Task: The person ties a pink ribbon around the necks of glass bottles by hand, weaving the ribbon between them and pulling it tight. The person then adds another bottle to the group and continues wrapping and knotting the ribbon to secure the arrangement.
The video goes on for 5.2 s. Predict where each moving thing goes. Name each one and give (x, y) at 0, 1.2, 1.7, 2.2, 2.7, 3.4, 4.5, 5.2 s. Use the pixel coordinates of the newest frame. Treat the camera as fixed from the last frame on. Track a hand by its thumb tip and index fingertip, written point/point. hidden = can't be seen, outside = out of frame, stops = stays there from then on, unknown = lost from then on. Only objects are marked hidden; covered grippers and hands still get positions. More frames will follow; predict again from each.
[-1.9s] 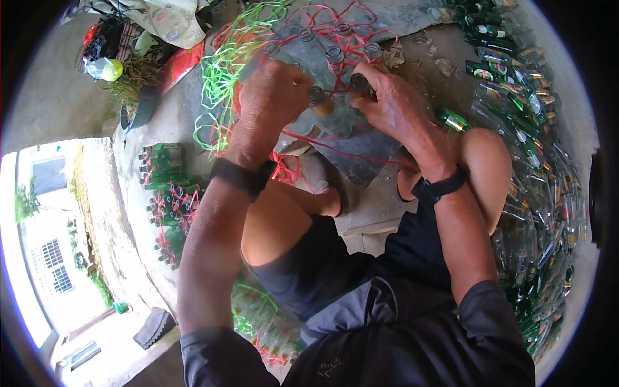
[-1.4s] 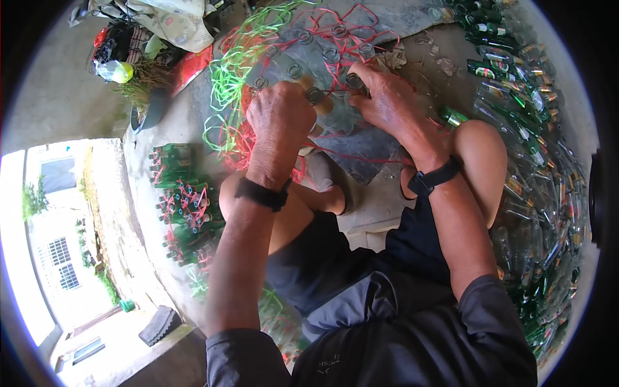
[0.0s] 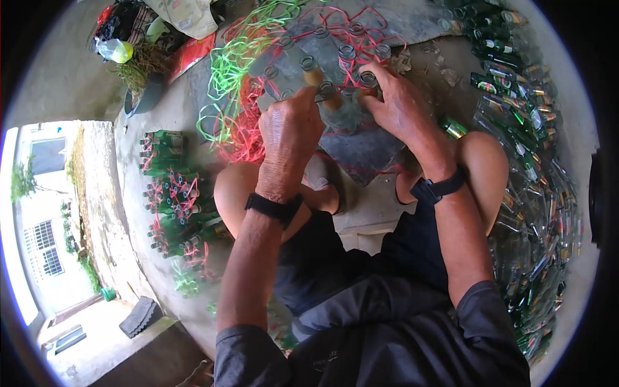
pink ribbon: (345, 86) (319, 96) (321, 101) (318, 102) (321, 101) (317, 101) (310, 100) (311, 96)
left hand: (313, 97)/(315, 92) (310, 101)/(310, 94) (310, 110)/(313, 106) (316, 112)/(319, 110) (320, 108)/(323, 107) (322, 106)/(324, 105) (312, 101)/(317, 115) (312, 103)/(318, 111)
right hand: (367, 94)/(364, 69) (356, 92)/(345, 88) (354, 90)/(343, 85) (348, 89)/(343, 85) (355, 91)/(341, 81) (336, 82)/(324, 77) (320, 95)/(317, 97) (331, 78)/(310, 80)

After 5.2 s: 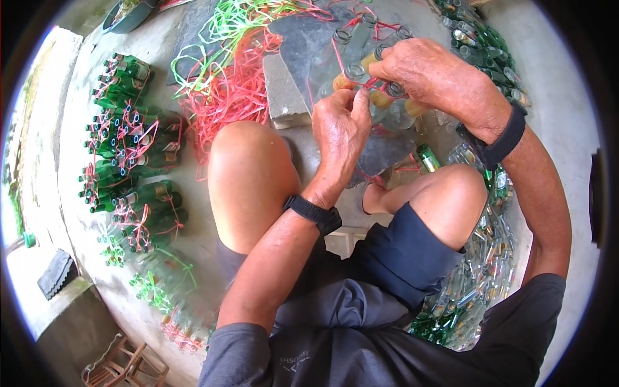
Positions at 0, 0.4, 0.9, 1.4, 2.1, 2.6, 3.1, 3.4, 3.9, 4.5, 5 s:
left hand: (364, 92)/(359, 101) (372, 89)/(369, 101) (370, 88)/(372, 96) (371, 85)/(376, 93) (370, 86)/(378, 92) (369, 86)/(378, 93) (366, 91)/(374, 94) (363, 90)/(368, 96) (357, 90)/(355, 91) (351, 88)/(346, 97) (351, 86)/(351, 89)
right hand: (403, 82)/(384, 72) (411, 65)/(416, 60) (397, 50)/(406, 45) (394, 40)/(396, 37) (384, 39)/(386, 33) (380, 44)/(381, 48) (383, 46)/(379, 50) (397, 42)/(393, 37) (384, 89)/(390, 80) (390, 88)/(392, 82) (392, 83)/(390, 81)

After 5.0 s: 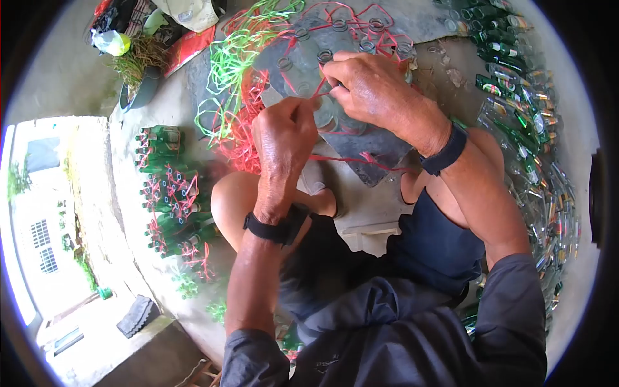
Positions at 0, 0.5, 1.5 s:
left hand: (306, 104)/(312, 104) (309, 83)/(305, 84) (297, 79)/(297, 78)
right hand: (340, 82)/(340, 81) (339, 84)/(336, 79) (344, 98)/(334, 87)

